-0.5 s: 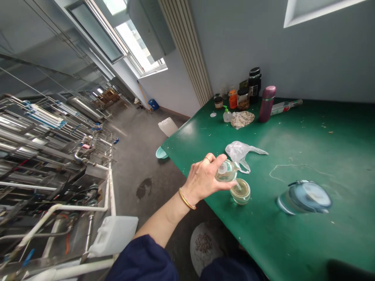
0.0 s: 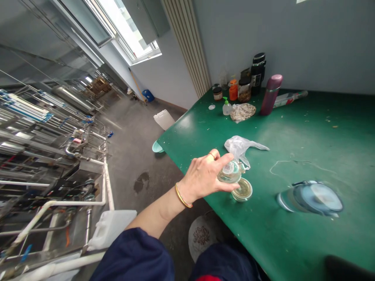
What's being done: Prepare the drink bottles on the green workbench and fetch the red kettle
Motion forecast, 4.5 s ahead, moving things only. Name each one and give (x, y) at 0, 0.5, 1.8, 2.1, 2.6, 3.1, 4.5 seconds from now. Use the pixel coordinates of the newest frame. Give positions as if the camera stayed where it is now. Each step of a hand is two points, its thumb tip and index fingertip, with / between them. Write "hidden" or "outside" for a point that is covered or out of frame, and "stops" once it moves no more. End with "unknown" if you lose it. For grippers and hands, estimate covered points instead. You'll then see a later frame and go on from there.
clear drink bottle: (242, 191) (242, 191) (241, 199) (245, 205) (251, 208) (253, 215) outside
clear domed bottle lid with teal strap: (230, 172) (243, 185) (239, 185) (245, 203) (259, 218) (236, 191) (273, 254)
left hand: (239, 189)/(233, 159) (247, 200)/(245, 176) (249, 193)/(232, 178) (234, 211)/(262, 198) (255, 242)/(270, 199) (262, 254)/(271, 181) outside/(275, 212)

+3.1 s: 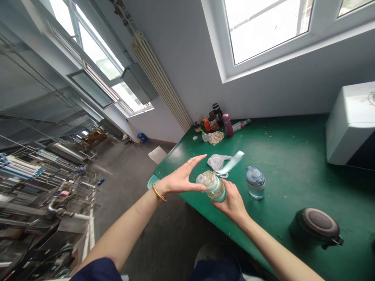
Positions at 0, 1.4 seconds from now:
clear drink bottle: (220, 194) (221, 213)
clear domed bottle lid with teal strap: (208, 183) (215, 195)
left hand: (207, 192)/(209, 162) (221, 224)/(216, 178)
right hand: (215, 199)/(217, 182) (219, 223)/(215, 190)

